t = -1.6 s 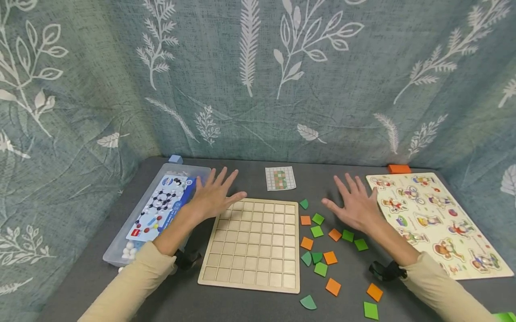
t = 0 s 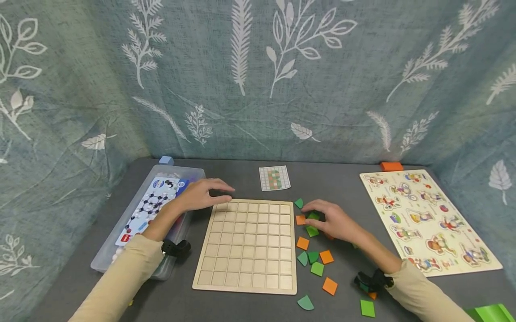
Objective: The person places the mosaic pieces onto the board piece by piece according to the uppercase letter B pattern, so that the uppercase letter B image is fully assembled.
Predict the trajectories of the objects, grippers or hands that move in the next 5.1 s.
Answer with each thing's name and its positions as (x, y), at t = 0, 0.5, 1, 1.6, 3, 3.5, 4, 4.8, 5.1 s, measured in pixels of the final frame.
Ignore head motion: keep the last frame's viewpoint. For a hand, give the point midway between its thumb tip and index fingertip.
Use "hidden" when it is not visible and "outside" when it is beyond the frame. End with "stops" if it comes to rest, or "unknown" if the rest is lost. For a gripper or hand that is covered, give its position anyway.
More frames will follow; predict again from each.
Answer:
orange square tile: (301, 220) (301, 220) (301, 221) (300, 221) (281, 215) (264, 212) (247, 213) stops
left hand: (223, 195) (226, 214) (229, 214) (230, 208) (232, 209) stops
right hand: (291, 215) (288, 219) (290, 221) (288, 221) (271, 215) (254, 213) (237, 213) (234, 213) (244, 216)

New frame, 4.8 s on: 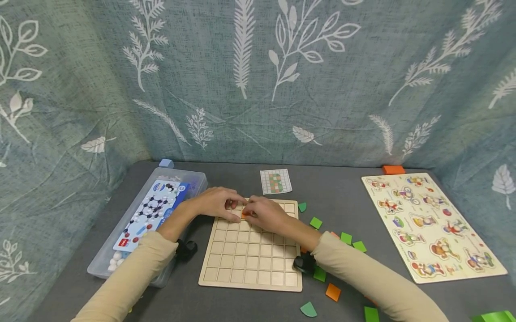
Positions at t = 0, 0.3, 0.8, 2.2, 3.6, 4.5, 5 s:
light green square tile: (316, 223) (316, 223) (316, 223) (316, 222) (298, 221) (259, 217) (258, 217)
right hand: (235, 217) (246, 220) (303, 238) (304, 228) (286, 221) (248, 216) (246, 216)

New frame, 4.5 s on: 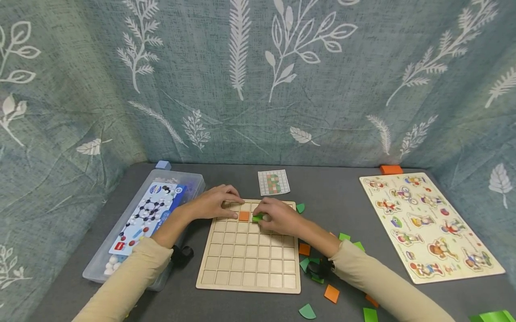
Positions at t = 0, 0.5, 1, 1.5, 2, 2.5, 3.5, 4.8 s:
dark green quarter-circle tile: (301, 207) (301, 207) (301, 207) (300, 208) (299, 207) (302, 210) (266, 215) (265, 217)
right hand: (246, 217) (244, 218) (257, 216) (289, 209) (288, 212) (288, 209) (254, 215) (259, 221)

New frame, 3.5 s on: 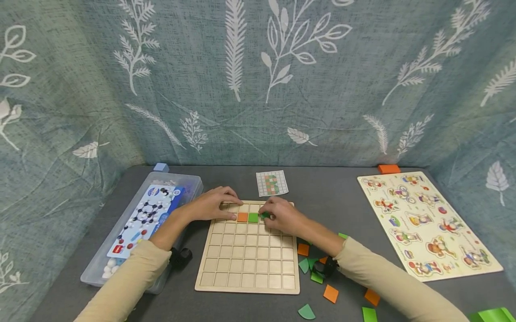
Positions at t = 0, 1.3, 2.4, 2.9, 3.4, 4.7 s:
light green square tile: (310, 237) (310, 237) (310, 237) (310, 237) (309, 237) (241, 227)
right hand: (252, 216) (258, 222) (323, 239) (310, 244) (297, 241) (230, 229)

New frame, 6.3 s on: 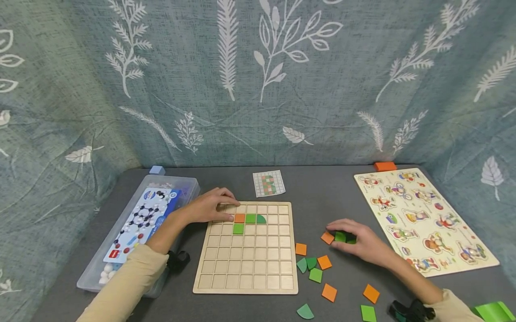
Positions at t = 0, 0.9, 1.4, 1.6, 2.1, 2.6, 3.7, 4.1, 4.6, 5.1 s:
orange square tile: (327, 238) (327, 239) (296, 236) (275, 233) (263, 230) stops
orange square tile: (324, 262) (324, 262) (324, 262) (324, 262) (324, 262) (324, 262) (324, 262) (325, 262) (297, 242) (239, 238)
right hand: (316, 235) (315, 240) (284, 238) (262, 234) (251, 232) (248, 232) (315, 262) (316, 263) (288, 244) (232, 240)

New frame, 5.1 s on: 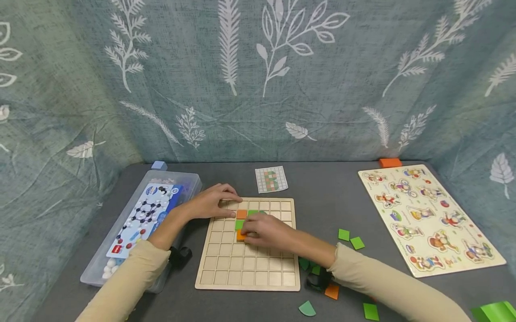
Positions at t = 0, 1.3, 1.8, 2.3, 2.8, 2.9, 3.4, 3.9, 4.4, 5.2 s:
light green square tile: (343, 234) (343, 234) (343, 234) (343, 235) (300, 230) (286, 230) (252, 235) stops
right hand: (234, 236) (289, 241) (330, 233) (331, 239) (290, 233) (276, 233) (243, 237) (240, 239) (252, 239) (301, 260)

